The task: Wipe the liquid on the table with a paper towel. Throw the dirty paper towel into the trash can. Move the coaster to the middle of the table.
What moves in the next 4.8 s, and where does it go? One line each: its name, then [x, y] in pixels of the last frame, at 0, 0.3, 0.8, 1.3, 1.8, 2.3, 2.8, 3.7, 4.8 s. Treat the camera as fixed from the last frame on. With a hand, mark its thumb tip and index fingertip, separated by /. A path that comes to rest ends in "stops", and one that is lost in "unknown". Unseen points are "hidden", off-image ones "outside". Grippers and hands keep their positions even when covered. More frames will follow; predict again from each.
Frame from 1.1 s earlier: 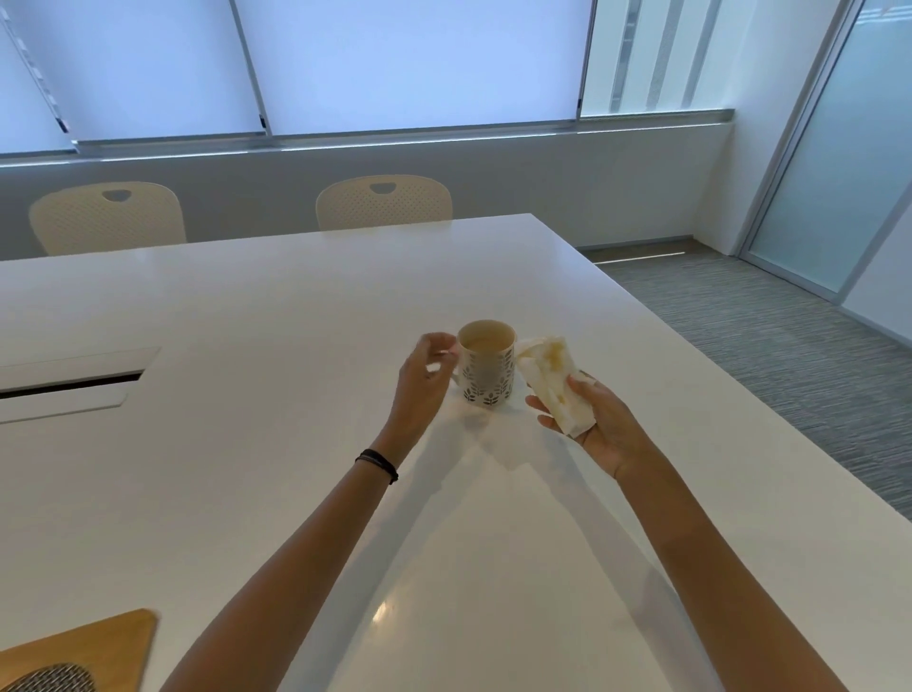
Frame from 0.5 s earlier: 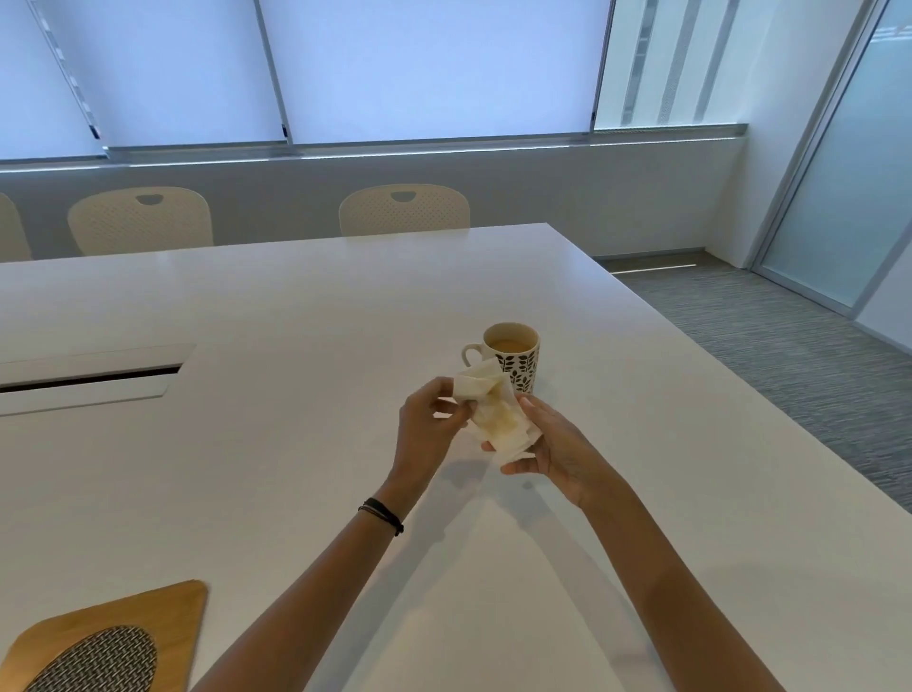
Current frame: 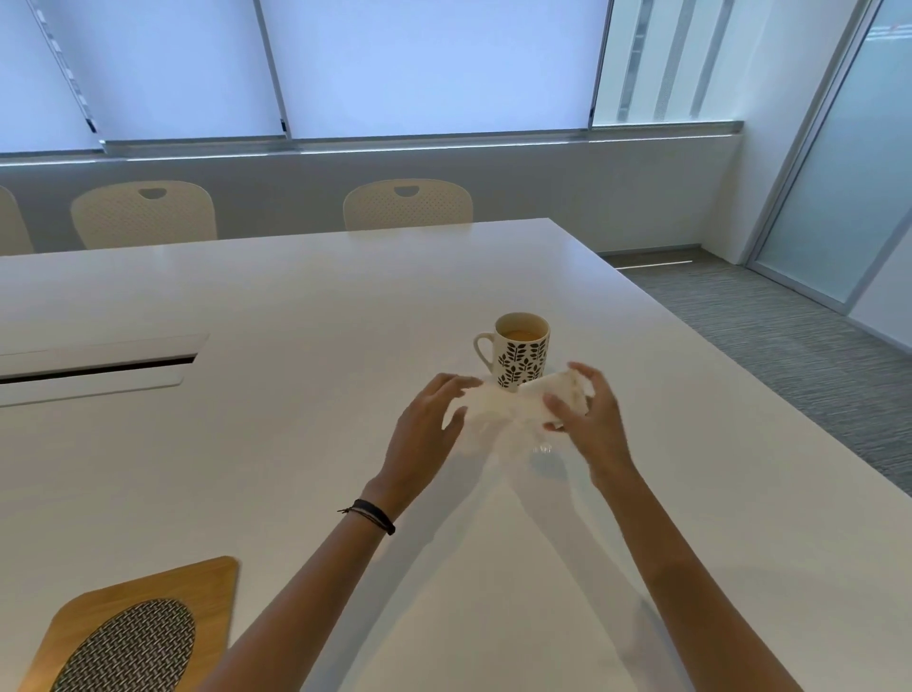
stained white paper towel: [553, 395] [525, 410] [483, 431] [569, 459] [614, 484] [876, 672] outside hidden hidden
left hand: [464, 403]/[480, 384] [394, 425]/[399, 407] [375, 437]/[380, 415] [375, 438]/[379, 418] [467, 443]/[473, 433] [694, 529]/[697, 505] [718, 531]/[713, 493] [719, 532]/[712, 499] [217, 532]/[227, 521]
right hand: [546, 394]/[564, 367] [573, 432]/[558, 415] [491, 440]/[471, 417] [576, 475]/[557, 441] [636, 489]/[611, 473] [903, 674]/[892, 639] outside outside [514, 560]/[485, 549]

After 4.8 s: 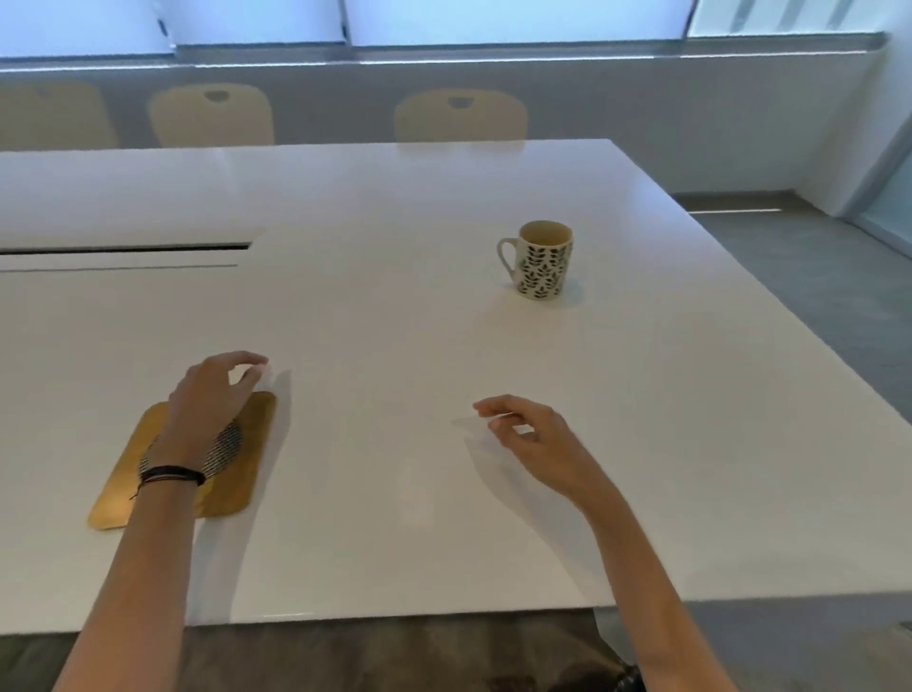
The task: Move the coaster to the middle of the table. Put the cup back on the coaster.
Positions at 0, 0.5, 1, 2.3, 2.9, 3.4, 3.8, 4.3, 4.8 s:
square wooden coaster with woven center: [200, 457] [197, 455] [193, 454] [440, 406] [452, 413] stops
left hand: [258, 368]/[267, 364] [198, 408]/[182, 399] [170, 396]/[169, 392] [408, 378]/[405, 360] [421, 381]/[419, 363] [480, 330]/[475, 314] [517, 273]/[493, 263] [527, 274]/[520, 254] [515, 273]/[510, 251]
right hand: [496, 419]/[472, 407] [312, 440]/[304, 424] [275, 433]/[271, 418] [516, 367]/[498, 366] [523, 361]/[510, 367] [550, 321]/[544, 311] [530, 290]/[568, 256] [521, 281]/[551, 247] [510, 281]/[542, 246]

